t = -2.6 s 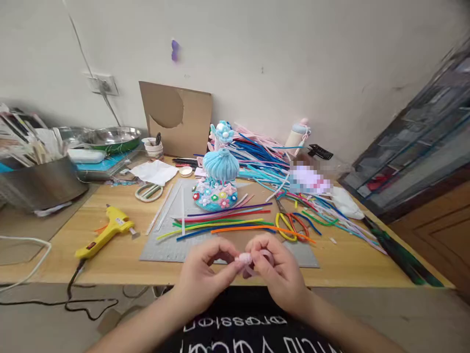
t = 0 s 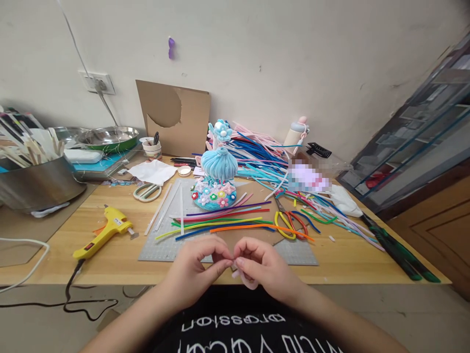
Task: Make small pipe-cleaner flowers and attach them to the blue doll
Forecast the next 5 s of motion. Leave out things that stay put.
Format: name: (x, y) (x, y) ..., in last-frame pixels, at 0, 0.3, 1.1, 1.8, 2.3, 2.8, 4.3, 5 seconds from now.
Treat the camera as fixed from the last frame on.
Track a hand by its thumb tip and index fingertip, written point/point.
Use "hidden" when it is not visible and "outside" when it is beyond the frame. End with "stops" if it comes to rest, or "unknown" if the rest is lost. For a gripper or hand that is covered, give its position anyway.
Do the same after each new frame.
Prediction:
pale pink pipe cleaner: (236, 269) (235, 267) (235, 261) (231, 250) (233, 250) (234, 253) (234, 252) (231, 221)
left hand: (233, 260)/(233, 264) (232, 262)/(232, 265) (231, 257)/(231, 259) (236, 257)/(232, 248) (235, 254)/(230, 252) (235, 255)/(233, 254) (237, 254)/(234, 257) (237, 224)/(230, 226)
right hand: (234, 258)/(238, 261) (233, 260)/(237, 261) (237, 259)/(239, 262) (240, 251)/(242, 263) (248, 252)/(254, 264) (244, 249)/(243, 254) (239, 246)/(239, 253) (241, 218)/(236, 219)

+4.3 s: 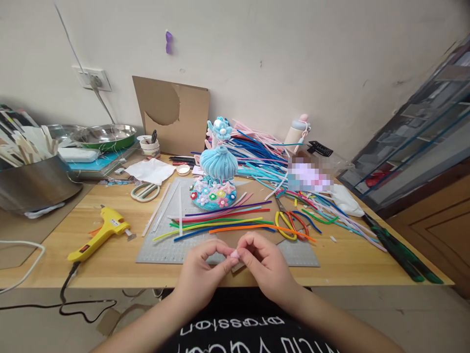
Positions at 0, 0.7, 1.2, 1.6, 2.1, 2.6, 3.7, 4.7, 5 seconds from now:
pale pink pipe cleaner: (235, 255) (232, 222) (231, 211) (227, 213) (233, 210) (235, 210) (237, 221) (232, 211) (232, 210)
left hand: (237, 256)/(235, 260) (238, 225)/(231, 227) (241, 213)/(235, 213) (232, 207)/(224, 216) (229, 205)/(221, 217) (234, 210)/(229, 219) (240, 224)/(230, 229) (233, 212)/(227, 207) (230, 213)/(226, 206)
right hand: (240, 248)/(240, 255) (242, 219)/(237, 221) (238, 216)/(244, 225) (240, 218)/(251, 223) (252, 201)/(263, 211) (243, 207)/(239, 208) (246, 209)/(246, 216) (251, 203)/(251, 211) (252, 203)/(252, 209)

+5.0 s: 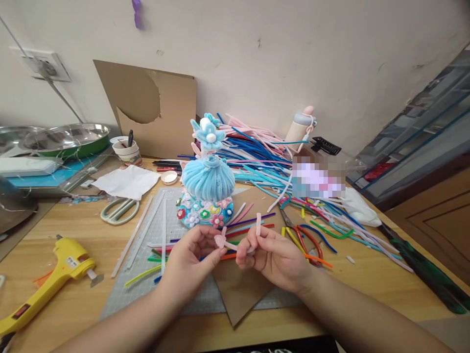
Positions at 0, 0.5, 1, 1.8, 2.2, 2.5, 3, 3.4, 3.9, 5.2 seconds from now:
pale pink pipe cleaner: (230, 245) (232, 252) (243, 254) (252, 283) (253, 286) (256, 287) (256, 278) (255, 276) (254, 273) (258, 285)
left hand: (226, 249)/(221, 237) (222, 249)/(221, 253) (231, 265)/(228, 274) (236, 277)/(237, 273) (236, 278)/(234, 285) (236, 269)/(233, 282) (235, 279)/(229, 288) (234, 277)/(232, 285) (233, 275)/(233, 282) (234, 281)/(233, 291)
right hand: (256, 236)/(257, 246) (258, 244)/(256, 255) (262, 221)/(261, 227) (235, 267)/(242, 279) (237, 274)/(248, 281) (240, 272)/(255, 282) (246, 272)/(245, 272) (241, 281)/(235, 276) (246, 272)/(239, 269) (239, 297)/(238, 263)

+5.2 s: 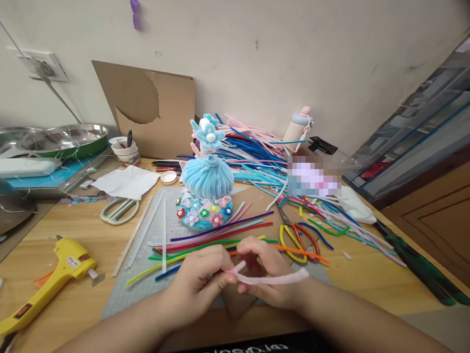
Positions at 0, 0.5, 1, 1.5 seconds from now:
pale pink pipe cleaner: (257, 280) (253, 274) (244, 258) (238, 271)
right hand: (239, 292)/(237, 260) (244, 282)/(244, 282) (241, 276)/(246, 278) (246, 283)/(240, 268)

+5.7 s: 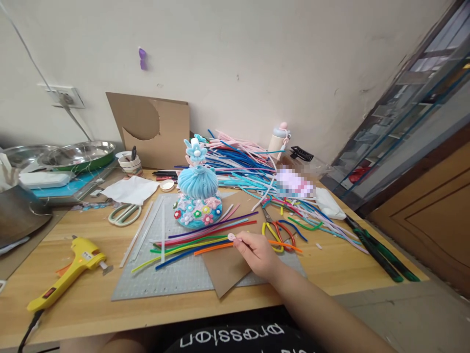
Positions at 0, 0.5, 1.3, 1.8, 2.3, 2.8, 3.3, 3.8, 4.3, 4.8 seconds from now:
pale pink pipe cleaner: (231, 236) (231, 236) (219, 236) (215, 235) (220, 242) (227, 248) (228, 230) (233, 236) (237, 252) (240, 231)
right hand: (236, 241)/(237, 252) (236, 243)/(235, 250) (219, 237)/(220, 242) (219, 241)/(216, 243) (223, 230)/(218, 237) (221, 242)/(216, 243) (216, 242)/(223, 244) (218, 246)/(219, 238) (219, 247)/(221, 253) (219, 243)/(225, 255)

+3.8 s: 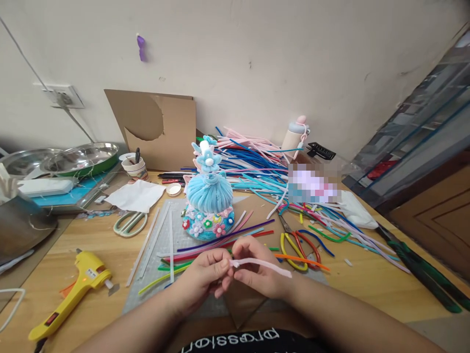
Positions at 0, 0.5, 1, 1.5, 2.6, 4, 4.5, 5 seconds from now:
pale pink pipe cleaner: (253, 261) (258, 280) (260, 253) (249, 258) (239, 256) (259, 245) (272, 225) (291, 231)
scissors with yellow and red handles: (295, 243) (295, 243) (295, 243) (295, 243) (295, 243) (329, 251) (310, 279) (320, 276)
left hand: (232, 258)/(230, 274) (234, 262)/(230, 279) (235, 271)/(234, 283) (229, 252)/(228, 268) (233, 269)/(233, 274) (260, 252)/(258, 260) (278, 233)/(274, 242) (297, 240)/(289, 249)
right hand: (236, 274)/(237, 261) (236, 272)/(238, 277) (235, 266)/(244, 281) (232, 269)/(233, 258) (255, 253)/(255, 258) (331, 251)/(302, 245) (292, 286)/(301, 285) (318, 277)/(301, 281)

